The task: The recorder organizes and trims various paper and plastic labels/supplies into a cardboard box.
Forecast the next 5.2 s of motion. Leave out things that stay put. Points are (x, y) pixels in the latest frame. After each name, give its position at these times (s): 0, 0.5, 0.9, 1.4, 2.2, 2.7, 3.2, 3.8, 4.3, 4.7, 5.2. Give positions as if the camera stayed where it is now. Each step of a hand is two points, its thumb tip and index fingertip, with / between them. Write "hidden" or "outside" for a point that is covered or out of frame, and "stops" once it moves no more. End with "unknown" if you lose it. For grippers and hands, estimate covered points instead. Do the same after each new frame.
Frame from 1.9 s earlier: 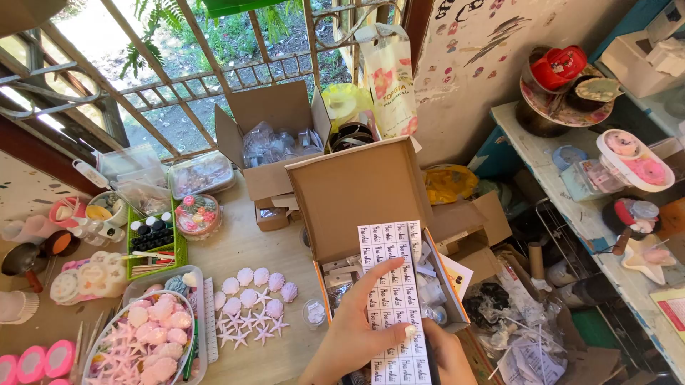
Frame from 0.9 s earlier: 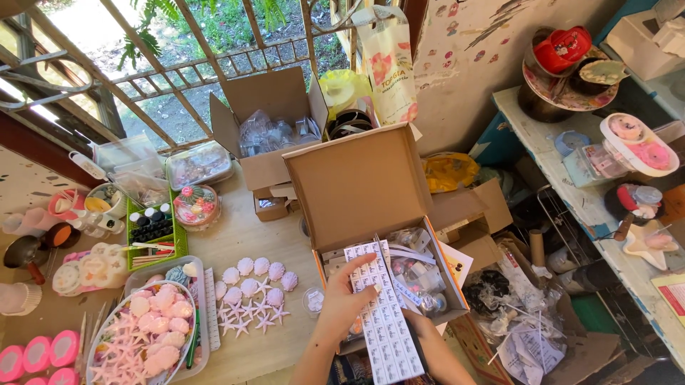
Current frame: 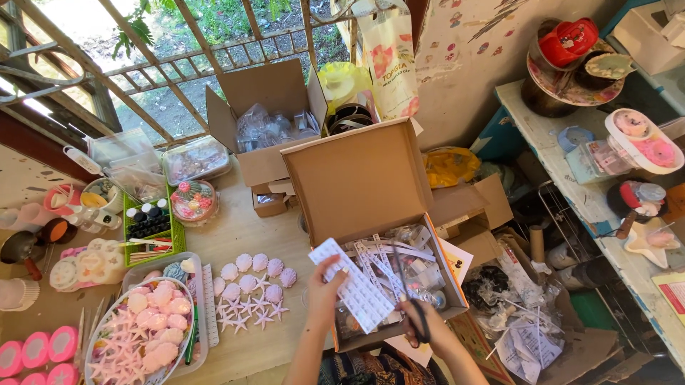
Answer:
white printed label sheet: (351, 284) (321, 218) (340, 193) (350, 198) (351, 203) (353, 207) (361, 212) (382, 241) (394, 261) (393, 267) (382, 277)
black-handled scissors: (411, 302) (413, 324) (412, 321) (409, 317) (413, 328) (415, 331) (414, 331) (422, 351) (424, 349) stops
left hand: (344, 273)/(339, 258) (327, 231)/(319, 201) (360, 240)/(343, 173) (367, 249)/(356, 178) (366, 259)/(354, 182) (368, 265)/(357, 185) (370, 252)/(365, 191) (394, 278)/(392, 215) (404, 298)/(404, 231) (406, 303)/(406, 235) (380, 244)/(387, 214)
right hand: (403, 303)/(397, 312) (416, 349)/(403, 328) (411, 343)/(395, 314) (409, 342)/(393, 317) (407, 354)/(401, 331) (401, 360)/(402, 329) (403, 355)/(401, 327) (405, 351)/(405, 315) (404, 349)/(406, 326) (408, 351)/(411, 324) (411, 360)/(411, 334)

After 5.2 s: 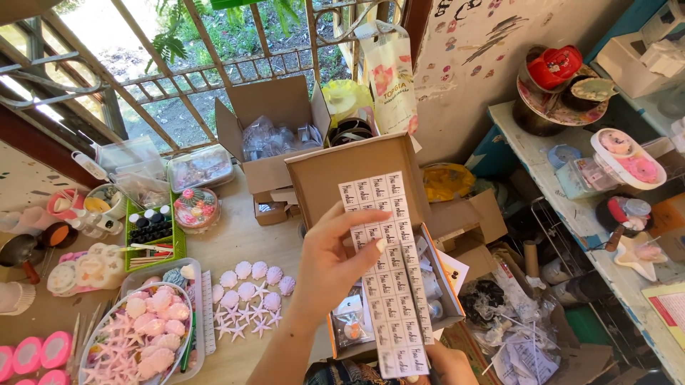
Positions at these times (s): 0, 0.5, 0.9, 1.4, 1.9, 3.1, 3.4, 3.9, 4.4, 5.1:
white printed label sheet: (383, 275) (402, 293) (404, 301) (409, 314) (414, 318) (402, 322) (388, 306) (362, 295) (344, 237) (363, 204)
black-handled scissors: (425, 353) hidden hidden hidden hidden (421, 338) (409, 329) (420, 303) (443, 347) (415, 328)
left hand: (381, 244)/(388, 216) (403, 268)/(410, 224) (405, 276)/(412, 232) (412, 291)/(418, 245) (412, 297)/(412, 249) (393, 293)/(393, 260) (379, 288)/(378, 266) (355, 275)/(355, 264) (345, 244)/(343, 222) (373, 257)/(373, 188)
right hand: (409, 367)/(409, 342) (425, 353)/(419, 332) (422, 366)/(421, 329) (425, 368)/(426, 332) unknown

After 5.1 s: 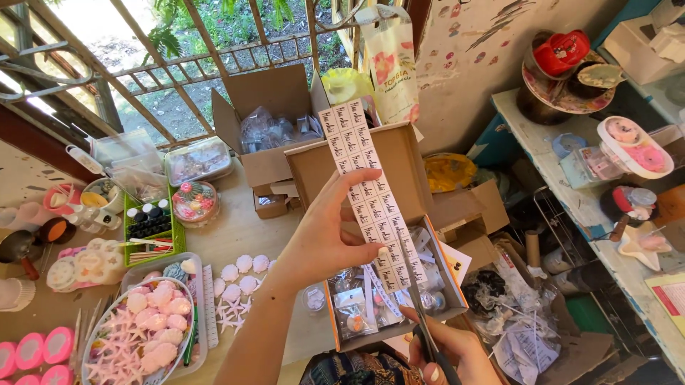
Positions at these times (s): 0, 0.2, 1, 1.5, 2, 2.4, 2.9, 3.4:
white printed label sheet: (370, 196) (373, 197) (374, 199) (372, 199) (372, 202) (374, 204) (377, 210) (405, 246)
black-handled scissors: (422, 321) (421, 321) (421, 324) (422, 325) (421, 330) (422, 335) (423, 337) (429, 332)
left hand: (381, 250)/(381, 179) (382, 253)/(384, 179) (379, 256)/(384, 180) (381, 259)/(383, 180) (381, 260)/(382, 181) (381, 262)/(384, 182) (384, 248)/(389, 189) (402, 276)/(421, 215)
right hand: (429, 358)/(406, 313) (427, 358)/(406, 312) (424, 356)/(404, 315) (424, 365)/(410, 320) (418, 367)/(409, 325) (420, 371)/(408, 326) (420, 368)/(410, 328) (419, 361)/(414, 335)

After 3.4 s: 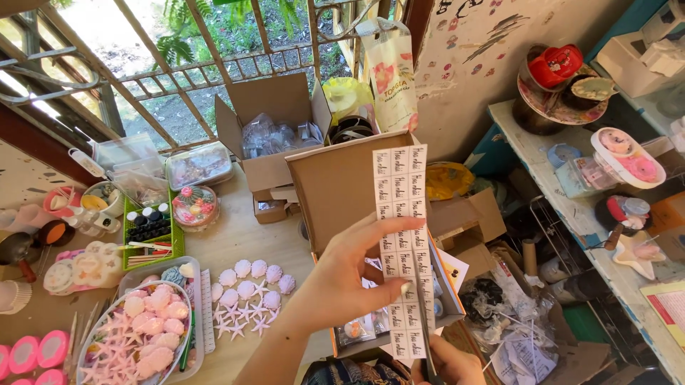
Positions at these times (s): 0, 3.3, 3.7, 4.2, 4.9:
white printed label sheet: (402, 251) (415, 296) (407, 292) (416, 303) (399, 309)
black-handled scissors: (426, 340) hidden (430, 339) (433, 350) (413, 326)
left hand: (399, 281)/(418, 221) (406, 272)/(388, 210) (396, 237)/(377, 193) (408, 252)/(391, 208) (392, 254)/(380, 223)
right hand: (416, 369)/(411, 342) (413, 364)/(417, 323) (402, 354)/(414, 316) (405, 356)/(415, 317) (399, 339)/(400, 320)

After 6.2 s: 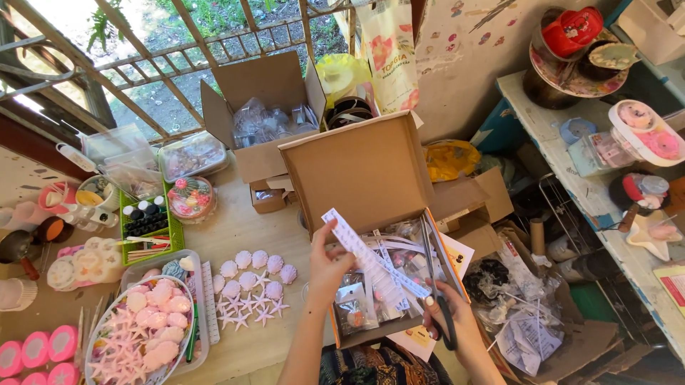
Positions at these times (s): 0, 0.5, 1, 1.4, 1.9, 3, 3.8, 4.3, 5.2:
white printed label sheet: (363, 257) (382, 245) (353, 184) (383, 180) (385, 183) (383, 184) (382, 190) (391, 227) (412, 250)
black-handled scissors: (438, 293) (463, 273) (439, 303) (427, 315) (422, 317) (422, 317) (421, 319) (426, 328) (433, 336)
left hand: (351, 255)/(337, 225) (374, 254)/(364, 197) (385, 254)/(375, 196) (397, 269)/(401, 195) (400, 276)/(407, 200) (397, 278)/(404, 200) (399, 282)/(402, 205) (394, 252)/(388, 190) (412, 280)/(412, 209)
right hand: (428, 299)/(428, 284) (431, 291)/(441, 267) (425, 329)/(416, 292) (421, 350)/(411, 297) (420, 355)/(403, 299) (418, 353)/(408, 304) (409, 355)/(410, 306) (421, 350)/(422, 309) (422, 356)/(420, 320)

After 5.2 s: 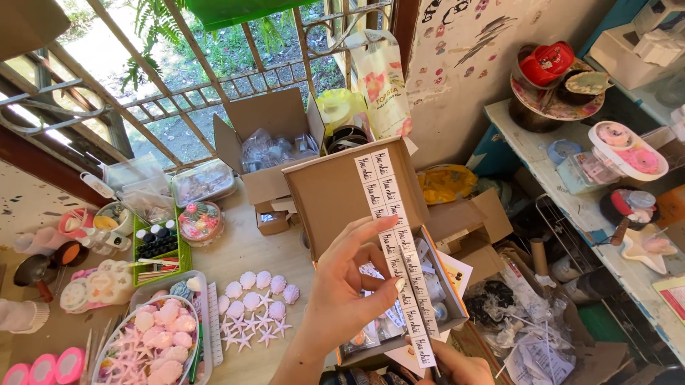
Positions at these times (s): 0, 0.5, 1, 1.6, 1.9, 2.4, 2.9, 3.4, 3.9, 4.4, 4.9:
white printed label sheet: (397, 257) (409, 274) (403, 276) (402, 286) (410, 293) (405, 297) (407, 300) (397, 303) (392, 300) (394, 301) (392, 295)
black-handled scissors: (430, 354) (434, 345) (430, 340) (430, 338) (432, 344) (429, 350) (430, 350) (421, 345) stops
left hand: (398, 285)/(396, 220) (410, 302)/(408, 234) (406, 305)/(401, 230) (393, 265)/(392, 213) (399, 289)/(406, 230) (395, 300)/(403, 238) (398, 306)/(406, 245) (384, 264)/(355, 205) (375, 259)/(348, 212) (381, 264)/(358, 219) (382, 264)/(364, 223)
right hand: (420, 374)/(417, 338) (421, 377)/(417, 335) (420, 378)/(418, 341) (419, 376)/(412, 343) (418, 374)/(412, 336) (414, 372)/(410, 336) (410, 369)/(411, 342) (411, 372)/(413, 340) (404, 370)/(409, 341) (404, 366)/(404, 340) (401, 360)/(402, 341)

